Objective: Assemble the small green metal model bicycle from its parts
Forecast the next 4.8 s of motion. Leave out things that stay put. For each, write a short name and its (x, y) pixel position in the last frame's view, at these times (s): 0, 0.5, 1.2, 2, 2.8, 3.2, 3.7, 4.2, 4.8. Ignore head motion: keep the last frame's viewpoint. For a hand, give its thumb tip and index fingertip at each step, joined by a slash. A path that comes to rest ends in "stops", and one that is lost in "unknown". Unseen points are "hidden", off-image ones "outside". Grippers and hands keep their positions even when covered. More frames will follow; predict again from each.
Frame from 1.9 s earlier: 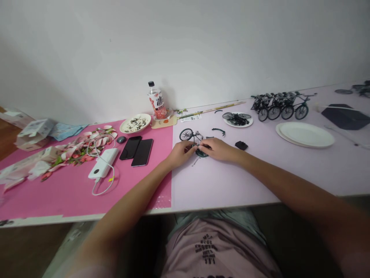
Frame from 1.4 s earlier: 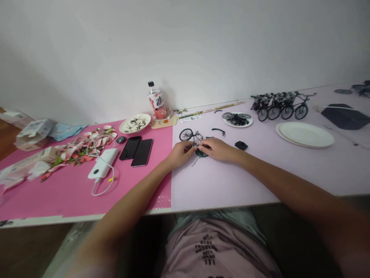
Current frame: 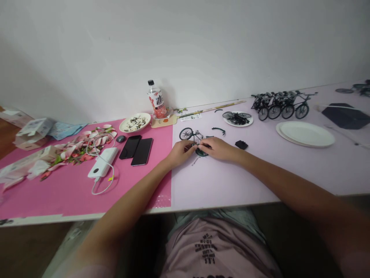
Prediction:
left hand: (197, 146)/(197, 148) (197, 146)/(197, 148) (197, 146)/(197, 149) (197, 146)/(197, 149) (198, 145)/(197, 146) (196, 144)/(196, 141) stops
right hand: (199, 147)/(203, 152) (199, 147)/(202, 152) (199, 147)/(203, 152) (199, 147)/(202, 151) (199, 145)/(198, 149) (199, 144)/(198, 148) (199, 142)/(199, 146) (198, 146)/(197, 147) (198, 143)/(200, 145)

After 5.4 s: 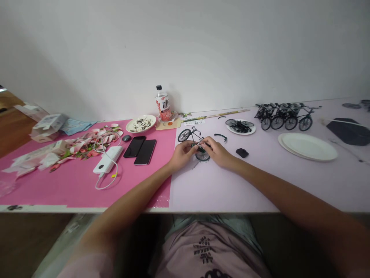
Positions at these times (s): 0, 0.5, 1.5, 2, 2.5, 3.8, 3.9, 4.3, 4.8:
small black screwdriver: (206, 144) (208, 142) (210, 142) (209, 145) (210, 146) (209, 150) (209, 150) (210, 151) (207, 154)
left hand: (199, 146)/(198, 145) (200, 147)/(198, 145) (201, 148)/(199, 146) (202, 150)/(201, 147) (204, 151)/(204, 148) (194, 142)/(193, 138) stops
right hand: (202, 145)/(202, 147) (203, 144)/(206, 147) (202, 144)/(205, 144) (200, 145)/(203, 149) (198, 148)/(202, 150) (199, 156)/(200, 152) (200, 162)/(199, 151) (202, 156)/(201, 149) (201, 156)/(199, 159)

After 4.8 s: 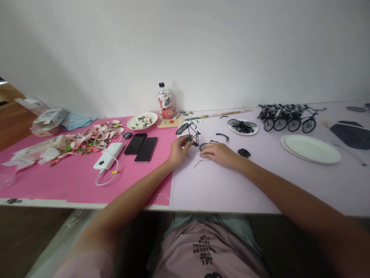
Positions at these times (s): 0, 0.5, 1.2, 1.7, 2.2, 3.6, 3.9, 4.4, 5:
green model bicycle frame with rear wheel: (188, 134) (189, 134) (196, 137) (197, 138) (196, 137) stops
small black screwdriver: (209, 153) (209, 149) (209, 142) (211, 143) (211, 143) (207, 144) stops
left hand: (193, 140)/(192, 136) (195, 142)/(194, 136) (203, 148)/(205, 144) (203, 149)/(204, 144) (203, 148)/(204, 145) (197, 145)/(198, 140) stops
right hand: (202, 155)/(200, 158) (203, 152)/(201, 156) (202, 144)/(203, 147) (201, 146)/(202, 147) (202, 146)/(201, 146) (206, 146)/(205, 145) (204, 143)/(209, 147) (206, 147)/(207, 146) (206, 146)/(208, 146)

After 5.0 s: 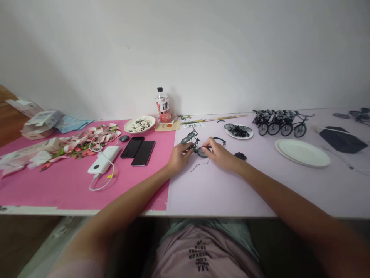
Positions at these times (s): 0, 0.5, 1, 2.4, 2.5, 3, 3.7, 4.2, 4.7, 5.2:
small black screwdriver: (205, 148) (204, 148) (205, 148) (214, 136) (213, 137) (213, 137) (204, 145) stops
right hand: (203, 149)/(205, 150) (202, 147)/(207, 153) (202, 147)/(209, 152) (206, 140)/(213, 145) (204, 142)/(212, 145) (202, 146)/(211, 145) (199, 153)/(208, 152) (202, 143)/(212, 153) (203, 142)/(212, 153) (201, 145)/(207, 150)

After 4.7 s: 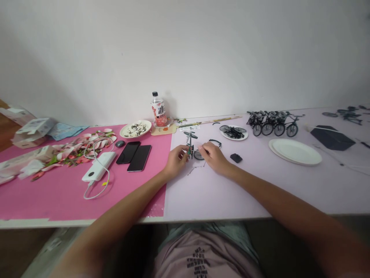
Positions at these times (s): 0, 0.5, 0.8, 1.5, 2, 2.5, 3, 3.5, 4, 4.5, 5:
small black screwdriver: (201, 150) (202, 150) (202, 150) (202, 150) (201, 149) (206, 144) (215, 145) (210, 145) (216, 148) hidden hidden
right hand: (199, 145)/(208, 155) (197, 148)/(204, 153) (199, 148)/(201, 153) (199, 147)/(199, 151) (200, 151)/(198, 144) (205, 146)/(204, 144) (213, 145)/(213, 148) (209, 145)/(205, 148) (217, 144)/(217, 147) (199, 155)/(199, 158) (211, 145)/(207, 150)

